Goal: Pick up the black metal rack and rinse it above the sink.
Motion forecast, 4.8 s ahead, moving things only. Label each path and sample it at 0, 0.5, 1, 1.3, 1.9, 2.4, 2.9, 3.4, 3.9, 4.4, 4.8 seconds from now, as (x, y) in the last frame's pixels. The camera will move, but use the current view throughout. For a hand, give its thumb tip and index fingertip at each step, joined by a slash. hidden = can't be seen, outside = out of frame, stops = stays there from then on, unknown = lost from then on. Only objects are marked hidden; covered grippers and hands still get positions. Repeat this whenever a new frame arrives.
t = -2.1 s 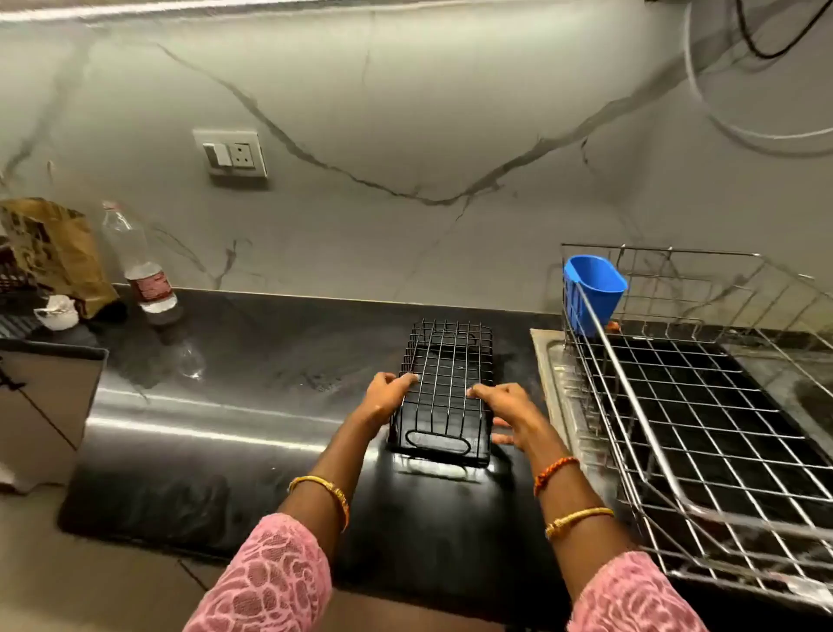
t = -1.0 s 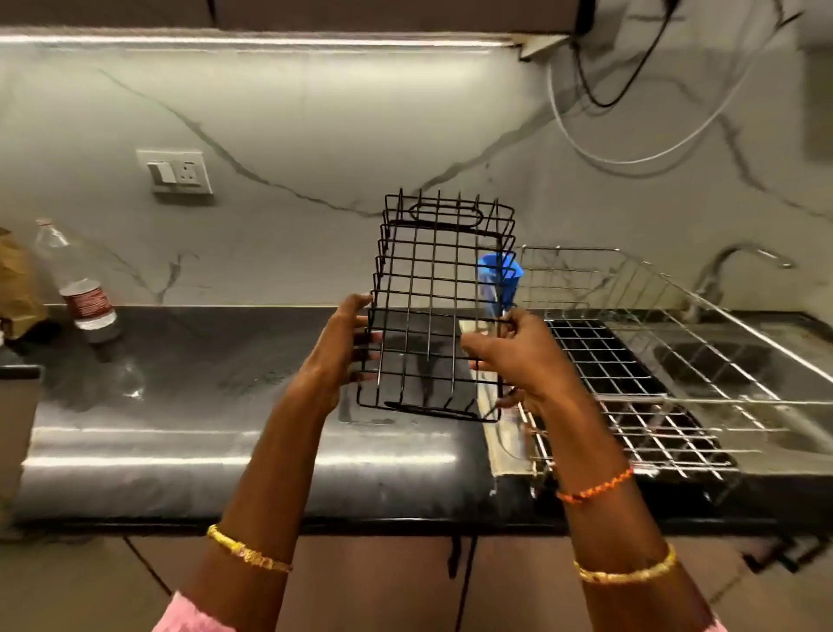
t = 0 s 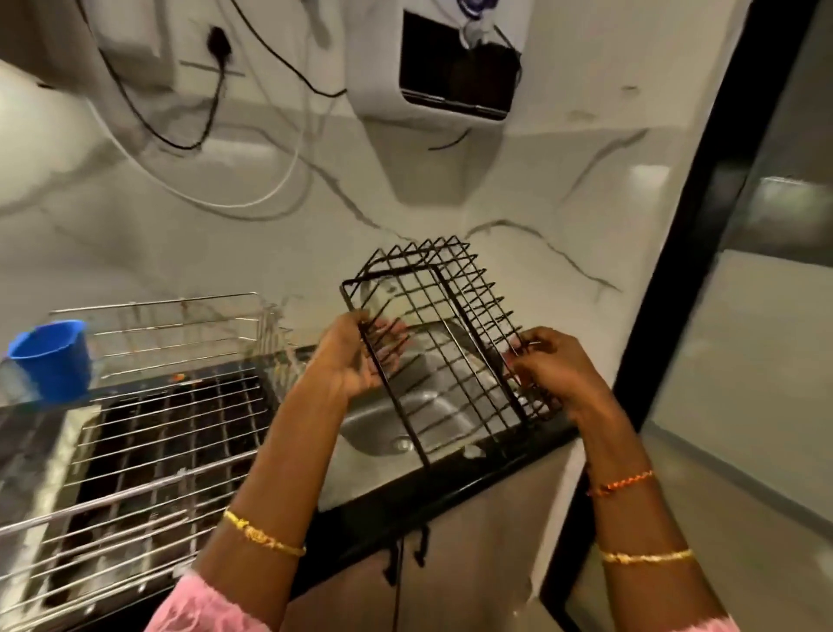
black wire rack: (449, 345) (446, 353) (417, 365) (422, 366) (412, 366) (406, 370) (412, 367) (418, 364) (413, 359) (414, 357) (408, 369)
left hand: (379, 320)/(399, 324) (379, 306)/(413, 319) (365, 331)/(382, 334) (380, 337)/(393, 328) (382, 346)/(394, 337) (373, 354)/(385, 345) (379, 350)/(392, 341) (385, 340)/(397, 333) (369, 335)/(387, 343) (374, 319)/(392, 339) (354, 330)/(370, 342)
right hand: (511, 364)/(512, 349) (475, 326)/(473, 340) (429, 343)/(427, 355) (423, 358)/(423, 365) (381, 323)/(376, 344) (363, 328)/(365, 329) (381, 335)/(378, 334) (387, 317)/(384, 323) (413, 331)/(410, 343) (419, 331)/(410, 348) (412, 338)/(410, 354)

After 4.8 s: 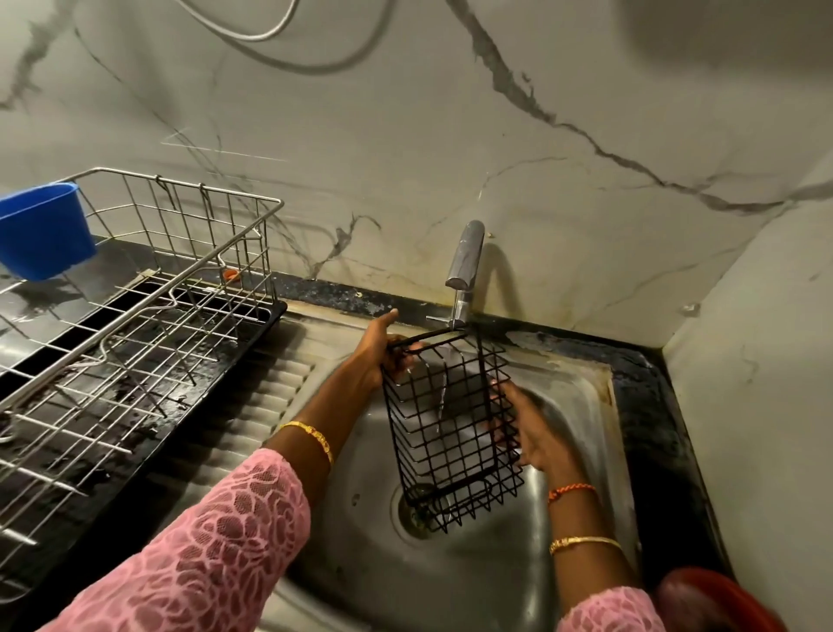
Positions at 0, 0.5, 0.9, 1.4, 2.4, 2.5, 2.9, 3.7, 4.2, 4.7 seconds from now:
black wire rack: (453, 427) (431, 424) (430, 411) (413, 438) (420, 432) (419, 425) (430, 418) (417, 432) (434, 433) (410, 457)
left hand: (398, 316)/(416, 346) (360, 360)/(368, 374) (342, 390)/(350, 411) (383, 364)/(391, 406) (359, 369)/(387, 403) (359, 369)/(392, 400) (354, 367)/(384, 394) (337, 365)/(383, 404) (406, 362)/(418, 371) (396, 375)/(408, 376)
right hand: (497, 378)/(490, 396) (441, 345)/(467, 360) (428, 355)/(444, 356) (418, 409)/(407, 391) (477, 347)/(466, 360) (464, 336)/(456, 349) (429, 322)/(438, 329) (439, 333)/(429, 356) (474, 353)/(468, 357) (431, 330)/(436, 315)

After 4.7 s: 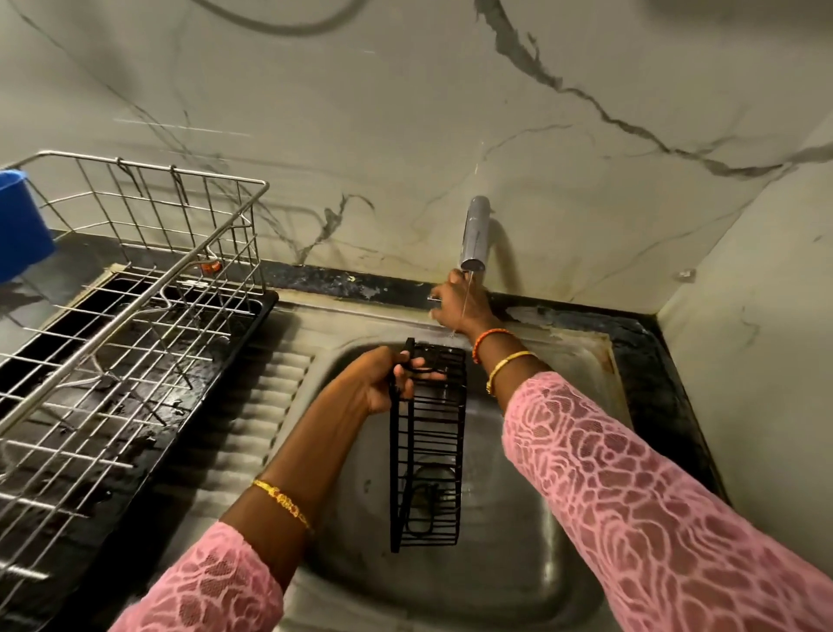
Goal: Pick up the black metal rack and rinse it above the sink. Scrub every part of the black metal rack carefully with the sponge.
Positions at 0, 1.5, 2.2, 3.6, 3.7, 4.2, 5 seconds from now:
black wire rack: (428, 443) (443, 478) (476, 490) (463, 497) (456, 500) (456, 479) (454, 456)
small green sponge: (742, 600) (742, 600) (705, 559) (472, 387) (454, 407) (437, 451) (516, 455)
left hand: (405, 361)/(420, 361) (437, 399)/(458, 404) (471, 414)/(486, 420) (419, 348)/(502, 425) (417, 347)/(491, 428) (405, 343)/(478, 407) (398, 355)/(475, 393)
right hand: (433, 312)/(436, 296) (559, 448)/(557, 450) (701, 563)/(705, 537) (480, 381)/(464, 368) (461, 415)/(442, 403) (453, 443)/(425, 432) (528, 464)/(504, 455)

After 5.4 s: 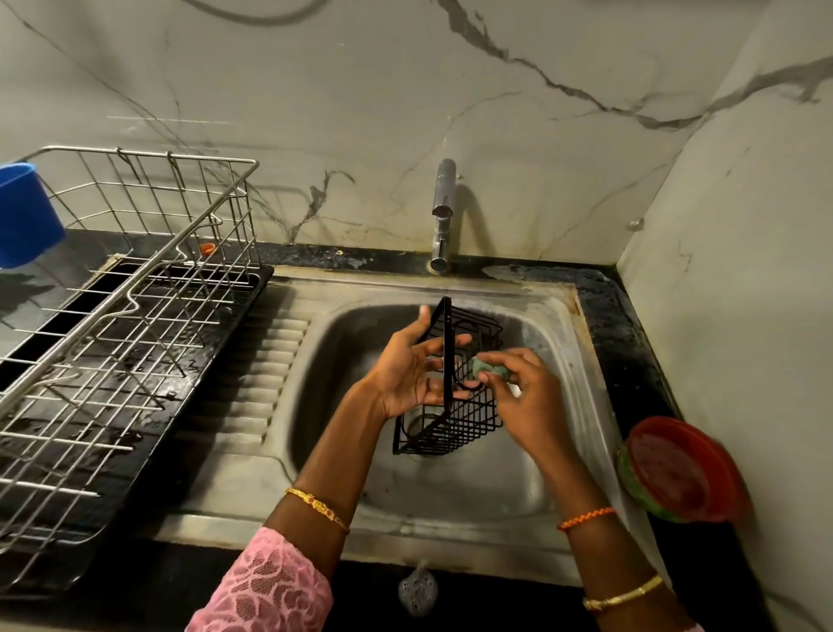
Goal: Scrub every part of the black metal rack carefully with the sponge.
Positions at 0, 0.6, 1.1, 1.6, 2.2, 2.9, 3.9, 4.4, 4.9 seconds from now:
black wire rack: (452, 381) (448, 377) (442, 372) (440, 373) (429, 374) (433, 381) (440, 376) (434, 373) (436, 385)
small green sponge: (489, 369) (492, 376) (447, 354) (444, 359) (434, 357) (450, 331) (460, 333) (462, 333) (429, 301)
left hand: (432, 312)/(472, 344) (414, 328)/(436, 339) (402, 325)/(420, 336) (403, 326)/(423, 341) (397, 325)/(416, 342) (408, 334)/(424, 353) (413, 335)/(426, 359) (411, 332)/(415, 363) (381, 316)/(420, 365)
right hand: (484, 374)/(479, 352) (490, 378)/(485, 363) (449, 360)/(443, 343) (468, 371)/(449, 351) (465, 379)/(438, 362) (453, 343)/(446, 335) (468, 331)/(460, 319) (473, 342)/(467, 325) (441, 302)/(424, 292)

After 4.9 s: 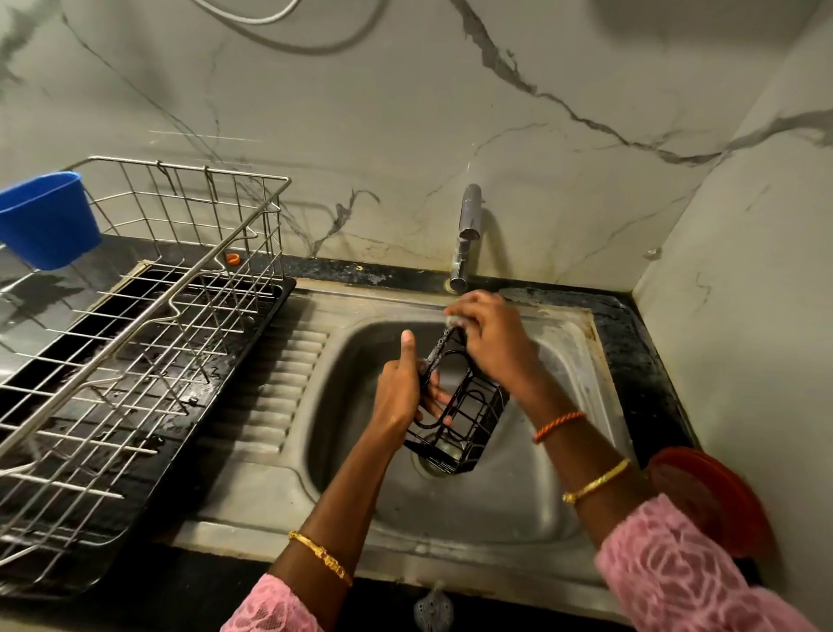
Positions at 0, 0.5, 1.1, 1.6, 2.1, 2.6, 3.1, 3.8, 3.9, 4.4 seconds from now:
black wire rack: (458, 404) (442, 402) (436, 404) (450, 401) (454, 389) (458, 383) (464, 389) (466, 396) (457, 396) (454, 397)
small green sponge: (456, 321) (443, 331) (477, 361) (502, 378) (484, 324) (503, 311) (522, 314) (508, 296) (512, 299) (467, 345)
left hand: (407, 333)/(442, 383) (423, 332)/(414, 391) (413, 340)/(400, 395) (427, 338)/(416, 395) (410, 339)/(406, 391) (397, 334)/(391, 384) (384, 345)/(384, 393) (454, 366)/(450, 396) (452, 367)/(448, 392) (447, 368)/(457, 383)
right hand: (465, 322)/(448, 311) (455, 329)/(434, 313) (480, 366)/(474, 356) (497, 368)/(491, 347) (485, 329)/(468, 310) (500, 314)/(476, 303) (529, 313)/(516, 307) (518, 310)/(503, 297) (517, 314)/(509, 302) (471, 353)/(464, 343)

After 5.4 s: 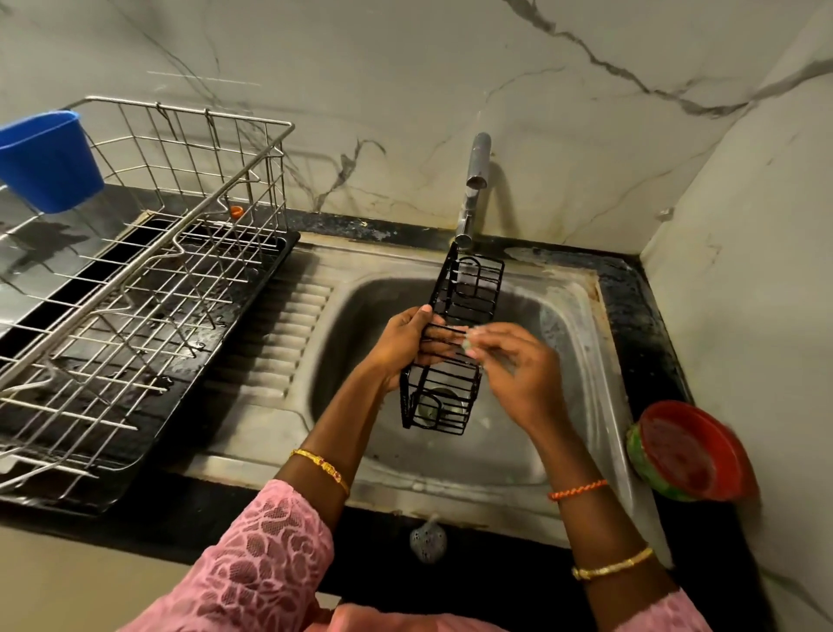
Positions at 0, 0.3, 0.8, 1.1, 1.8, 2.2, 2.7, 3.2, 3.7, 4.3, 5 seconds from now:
black wire rack: (452, 343) (443, 335) (446, 342) (446, 357) (448, 353) (452, 359) (444, 369) (447, 360) (451, 359) (443, 355) (455, 363)
small green sponge: (470, 345) (458, 350) (468, 370) (445, 344) (467, 366) (452, 336) (459, 365) (483, 411) (461, 350) (505, 382) (463, 333)
left hand: (430, 305)/(445, 322) (424, 300)/(441, 316) (432, 312)/(451, 328) (440, 318)/(457, 332) (438, 323)/(453, 335) (436, 326)/(452, 339) (433, 333)/(443, 352) (428, 331)/(439, 346) (432, 331)/(437, 347) (427, 322)/(435, 336) (442, 328)/(444, 345)
right hand: (463, 353)/(459, 338) (459, 356)/(446, 346) (471, 380)/(457, 371) (447, 344)/(445, 332) (463, 376)/(461, 365) (441, 338)/(440, 328) (446, 362)/(443, 352) (476, 404)/(475, 396) (460, 361)/(457, 352) (497, 382)/(499, 370) (465, 337)/(459, 328)

